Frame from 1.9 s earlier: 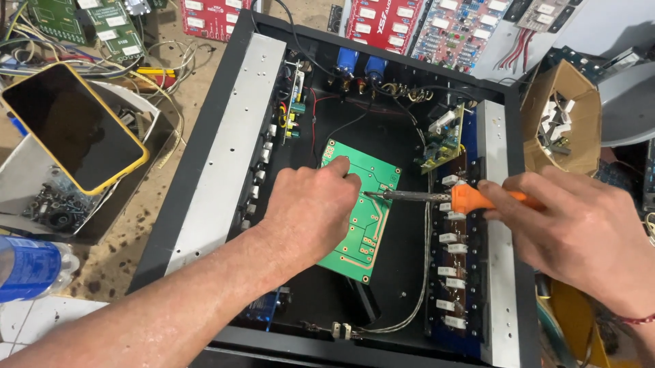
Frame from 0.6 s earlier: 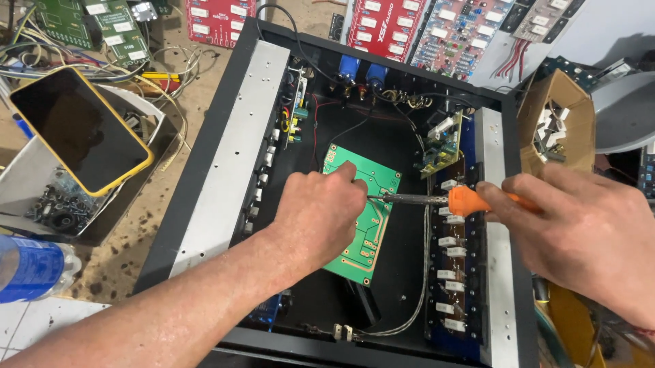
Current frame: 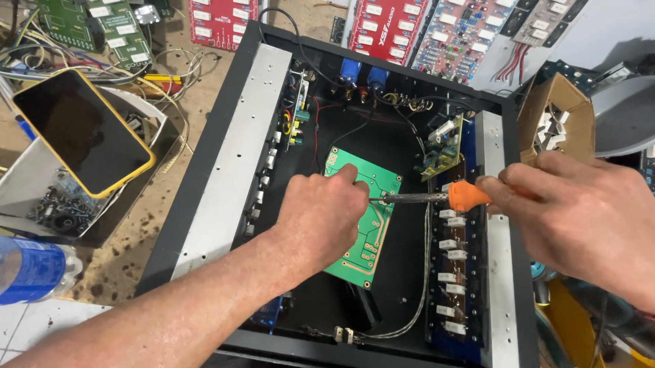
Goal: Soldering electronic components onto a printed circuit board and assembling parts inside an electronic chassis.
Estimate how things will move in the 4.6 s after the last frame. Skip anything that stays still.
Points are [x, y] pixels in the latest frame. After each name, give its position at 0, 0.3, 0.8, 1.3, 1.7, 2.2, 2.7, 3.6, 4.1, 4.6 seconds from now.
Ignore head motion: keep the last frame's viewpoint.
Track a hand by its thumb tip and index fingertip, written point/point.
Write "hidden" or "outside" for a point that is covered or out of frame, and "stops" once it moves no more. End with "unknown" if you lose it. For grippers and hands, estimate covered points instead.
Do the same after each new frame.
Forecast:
left hand: [332, 211]/[342, 211] [339, 211]/[344, 208] [341, 210]/[344, 208] [343, 206]/[342, 211] [344, 204]/[344, 212] [346, 205]/[344, 210] [345, 204]/[343, 210] [338, 218]/[341, 214] [339, 214]/[341, 210] [359, 225]/[353, 195]
right hand: [519, 191]/[490, 182] [524, 195]/[492, 183] [520, 197]/[492, 181] [516, 195]/[493, 186] [522, 198]/[493, 189] [524, 200]/[495, 190] [517, 193]/[495, 189] [514, 195]/[494, 190] [517, 205]/[496, 195] [512, 209]/[497, 200]

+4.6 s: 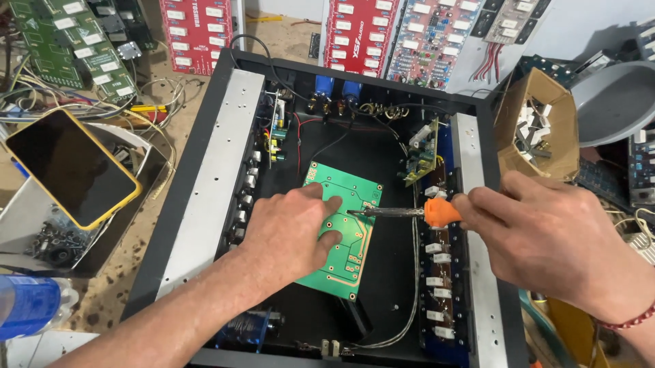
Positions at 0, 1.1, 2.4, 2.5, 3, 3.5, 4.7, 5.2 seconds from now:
orange-handled soldering iron: [437, 213] [434, 204] [484, 222] [478, 225] [445, 218] [432, 195] [412, 164] [409, 169]
left hand: [339, 237]/[332, 207] [337, 231]/[338, 212] [316, 209]/[322, 209] [315, 214]/[319, 226] [304, 219]/[315, 233] [306, 220]/[316, 227] [304, 224]/[315, 228] [311, 222]/[321, 226]
right hand: [482, 211]/[467, 203] [470, 209]/[464, 190] [508, 232]/[524, 227] [501, 234]/[520, 235] [468, 223]/[481, 216] [457, 195]/[454, 179] [429, 160]/[432, 154] [433, 155]/[437, 156]

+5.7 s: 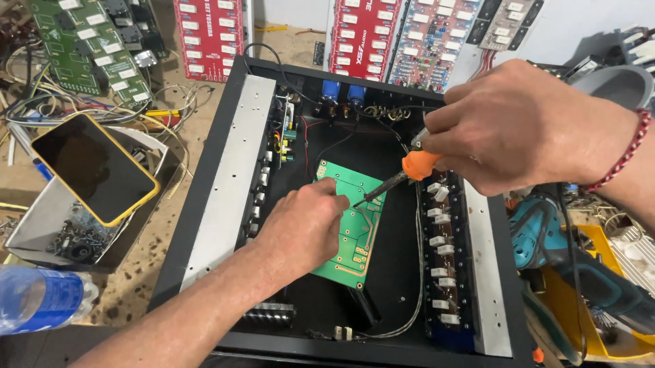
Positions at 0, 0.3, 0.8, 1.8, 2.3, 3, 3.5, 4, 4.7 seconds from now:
orange-handled soldering iron: [416, 165] [416, 164] [420, 166] [502, 171] [510, 203] [444, 226] [437, 226] [433, 223] [433, 217]
left hand: [325, 217]/[330, 224] [327, 218]/[332, 223] [327, 216]/[328, 225] [317, 208]/[329, 201] [324, 207]/[332, 201] [320, 219]/[326, 219] stops
right hand: [435, 155]/[458, 153] [437, 160]/[452, 154] [440, 160]/[454, 155] [515, 181]/[496, 170] [519, 222]/[512, 198] [454, 236]/[462, 227] [454, 231]/[454, 226] [464, 233]/[449, 224] [474, 222]/[454, 216]

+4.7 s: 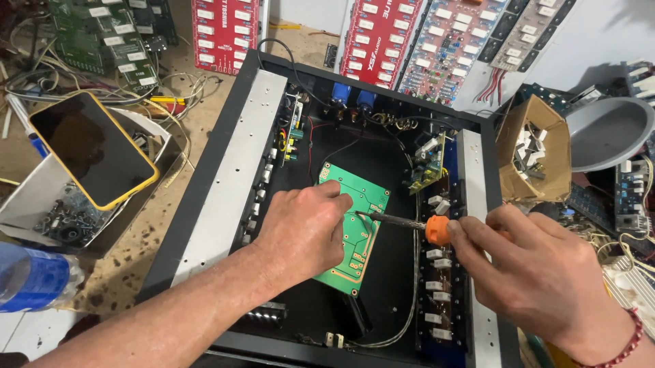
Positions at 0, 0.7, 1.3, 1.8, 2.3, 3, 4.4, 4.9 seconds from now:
orange-handled soldering iron: [438, 230] [434, 235] [435, 230] [435, 233] [434, 234] [437, 233] [437, 237] [439, 245]
left hand: [325, 224]/[330, 224] [326, 224]/[330, 228] [320, 230]/[326, 232] [322, 228]/[328, 231] [319, 230]/[327, 230] [329, 270]/[332, 253] [287, 273]/[324, 259] [300, 273]/[325, 253]
right hand: [478, 238]/[459, 231] [456, 250]/[453, 237] [460, 241]/[458, 234] [459, 244]/[455, 234] [456, 247]/[455, 237] [456, 267]/[452, 243] [471, 301]/[448, 250] [484, 299]/[451, 263]

